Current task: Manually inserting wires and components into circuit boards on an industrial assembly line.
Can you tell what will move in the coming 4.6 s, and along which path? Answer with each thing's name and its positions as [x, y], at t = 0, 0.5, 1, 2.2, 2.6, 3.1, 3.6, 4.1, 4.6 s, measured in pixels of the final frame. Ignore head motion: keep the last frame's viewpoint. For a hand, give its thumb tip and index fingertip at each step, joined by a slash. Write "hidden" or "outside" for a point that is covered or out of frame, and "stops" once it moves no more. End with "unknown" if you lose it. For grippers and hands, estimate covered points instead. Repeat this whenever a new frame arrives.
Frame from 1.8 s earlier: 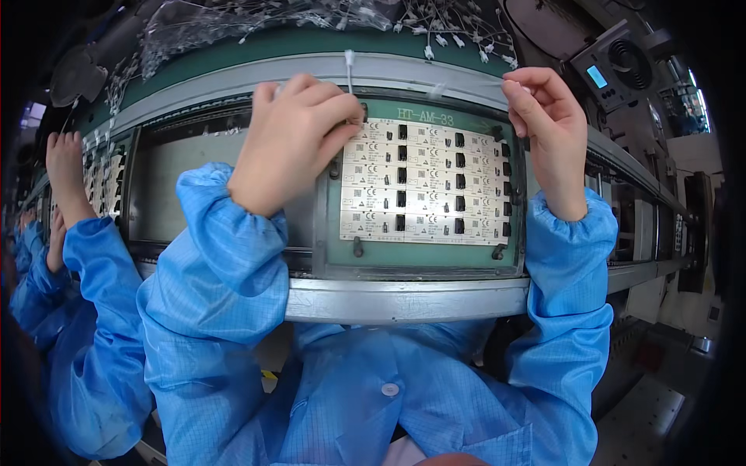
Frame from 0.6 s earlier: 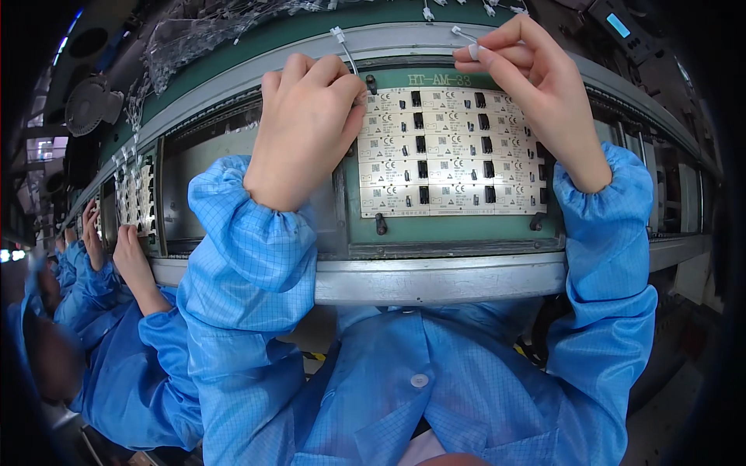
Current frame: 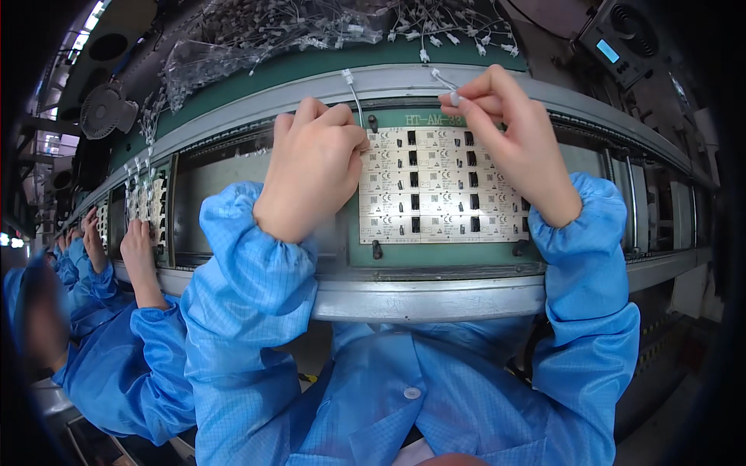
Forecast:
short white connector wire: [446, 83] [426, 91] hidden [404, 101] [401, 105] [411, 104] stops
short white connector wire: hidden hidden hidden hidden [318, 99] [347, 118] [339, 117] [351, 120] [353, 118]
left hand: [352, 150]/[356, 146] [399, 36]/[408, 30] [447, 22]/[450, 11] [363, 127]/[350, 114] [363, 138]/[351, 131] [371, 167]/[365, 160] [349, 165]/[348, 157] stops
right hand: [465, 102]/[465, 98] [438, 122]/[442, 117] [435, 136]/[432, 132] [433, 135]/[437, 127] [438, 147]/[439, 142] [501, 32]/[490, 20] [487, 21]/[479, 13] [508, 6]/[502, 0] [509, 7]/[505, 10]

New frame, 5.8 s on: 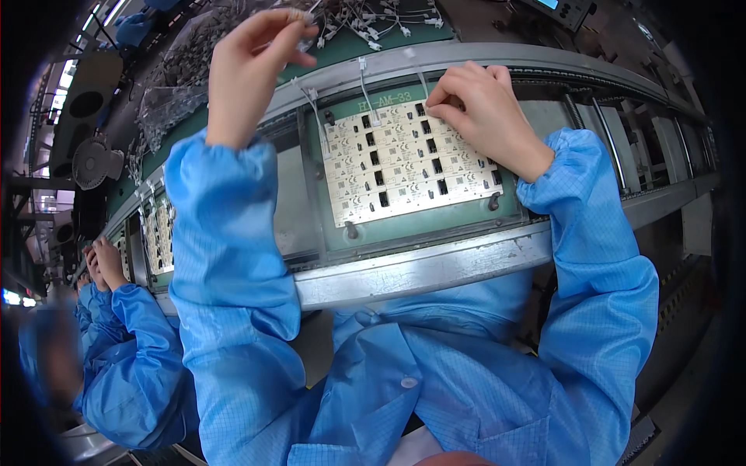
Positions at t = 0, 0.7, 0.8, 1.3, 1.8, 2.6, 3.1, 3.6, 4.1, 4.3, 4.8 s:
short white connector wire: [423, 84] [403, 79] [401, 81] [409, 79] stops
short white connector wire: [314, 10] [320, 93] [317, 96] [318, 113] [317, 125] [321, 124] [325, 116] [326, 113] [331, 139] stops
short white connector wire: hidden hidden hidden hidden hidden hidden hidden hidden [423, 23] [438, 24] [433, 30]
left hand: [299, 27]/[305, 22] [297, 107]/[302, 94] [289, 106]/[296, 91] [323, 163]/[325, 158] [329, 169]/[329, 162] [320, 173]/[324, 163] [323, 168]/[323, 165] [326, 171]/[322, 167] [313, 76]/[316, 70] [307, 20]/[307, 18] [307, 9]/[298, 6]
right hand: [436, 108]/[440, 108] [447, 110]/[444, 104] [452, 118]/[445, 110] [395, 8]/[395, 1] [387, 28]/[383, 24] outside [482, 4]/[483, 4] [493, 7]/[489, 5] [473, 32]/[464, 27] [457, 43]/[450, 39] [443, 62]/[448, 55]

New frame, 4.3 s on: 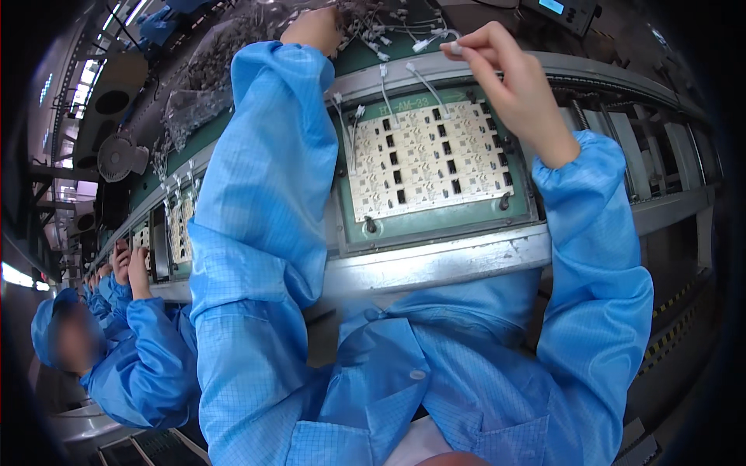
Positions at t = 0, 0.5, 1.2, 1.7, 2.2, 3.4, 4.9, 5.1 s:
short white connector wire: [446, 34] [439, 42] [356, 47] [390, 102] [392, 107] [390, 125] stops
short white connector wire: hidden hidden [332, 158] [341, 89] [323, 105] [325, 110] [341, 147] [340, 153]
left hand: [329, 28]/[329, 26] [328, 17]/[319, 14] [310, 122]/[327, 114] [304, 117]/[315, 105] [310, 119]/[317, 115] [321, 143]/[330, 125] [339, 191]/[349, 179] [348, 198]/[349, 189]
right hand: [468, 51]/[461, 46] [455, 69]/[459, 63] [409, 57]/[407, 50] [423, 123]/[424, 118] [435, 120]/[434, 113] [438, 19]/[442, 15] [466, 38]/[464, 31] [487, 50]/[487, 43]

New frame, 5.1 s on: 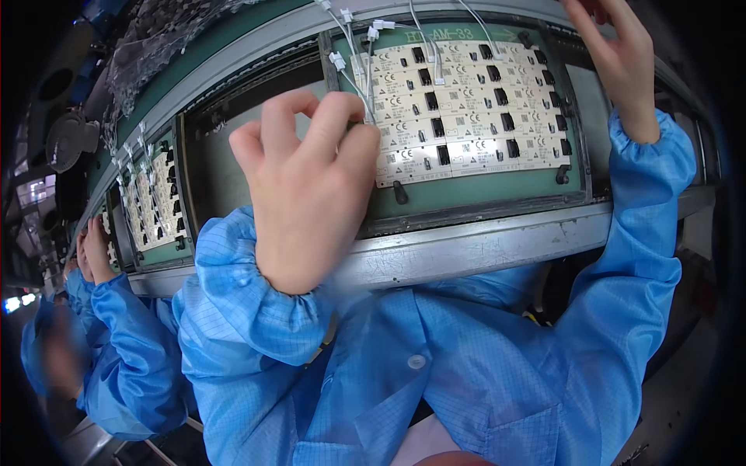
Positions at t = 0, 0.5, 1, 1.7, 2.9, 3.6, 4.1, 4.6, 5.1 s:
short white connector wire: [356, 87] [353, 87] [349, 103] stops
short white connector wire: hidden hidden [537, 20] [509, 26] [478, 26] [492, 36] [483, 35] stops
short white connector wire: hidden hidden hidden hidden [158, 43] [317, 9] [262, 40] [204, 87] [342, 110]
left hand: [361, 153]/[365, 140] [362, 148]/[364, 138] [371, 167]/[367, 150] outside [196, 152]/[148, 105] [305, 74]/[294, 71] [294, 110]/[274, 111] [241, 117]/[223, 110] [330, 183]/[335, 185]
right hand: outside outside [592, 41]/[573, 20] [525, 67]/[525, 64] [505, 73]/[509, 67] [542, 100]/[518, 84] [613, 131]/[588, 80] [571, 11]/outside outside

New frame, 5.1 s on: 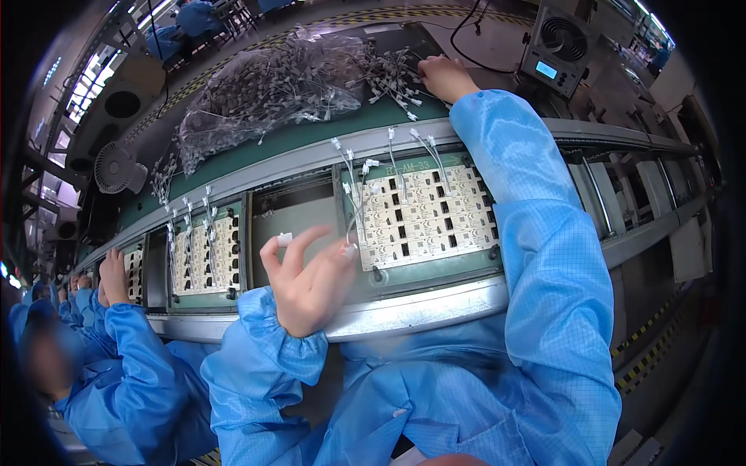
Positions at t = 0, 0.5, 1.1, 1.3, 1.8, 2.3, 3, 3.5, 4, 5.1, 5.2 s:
short white connector wire: [357, 211] [358, 204] [369, 222] [371, 219] [370, 221] [378, 224] stops
short white connector wire: hidden hidden hidden hidden [477, 100] [477, 115] [489, 126] [490, 130] [492, 123] [447, 157] [445, 172]
left hand: [343, 255]/[348, 253] [333, 248]/[339, 239] [357, 258]/[359, 253] [354, 255]/[356, 250] [353, 260]/[356, 253] [359, 274]/[366, 261] [358, 78]/[369, 67] [401, 76]/[408, 71] [390, 71]/[387, 63] [419, 81]/[413, 78] [411, 58]/[406, 59]
right hand: [424, 79]/[419, 73] [428, 34]/[431, 22] [501, 89]/[508, 85] [510, 93]/[516, 92] [497, 106]/[504, 103] [509, 117]/[500, 106] [513, 138]/[504, 128] [504, 131]/[501, 128] [499, 134]/[499, 129] [464, 173]/[466, 171] [464, 186]/[468, 183]

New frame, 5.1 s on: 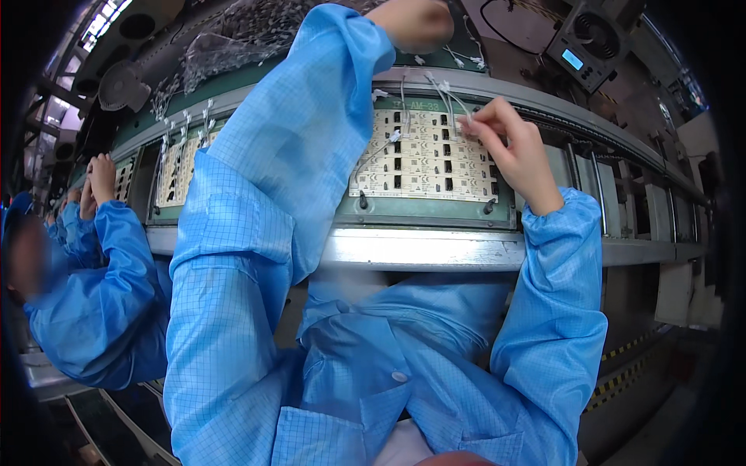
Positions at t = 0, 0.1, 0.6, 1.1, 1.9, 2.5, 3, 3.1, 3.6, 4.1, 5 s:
short white connector wire: [458, 103] [453, 118] [454, 124] stops
short white connector wire: hidden hidden [369, 39] [352, 39] [378, 33] [429, 89] [425, 120] [437, 119] [428, 116] [419, 114] [412, 122]
left hand: [443, 35]/[438, 31] [439, 9]/[434, 9] [369, 58]/[363, 46] [337, 65]/[338, 52] [342, 53]/[346, 39] [375, 120]/[391, 106] [395, 147]/[405, 137] [396, 136]/[406, 127] [405, 123]/[429, 108] [401, 148]/[410, 140] [392, 146]/[392, 140]
right hand: [472, 126]/[474, 124] [469, 140]/[474, 137] [473, 157]/[471, 152] [494, 164]/[485, 152] [544, 177]/[519, 170] [457, 31]/[464, 24] outside [513, 0]/outside [541, 51]/[540, 51] [530, 56]/[533, 59] [521, 62]/[524, 65]

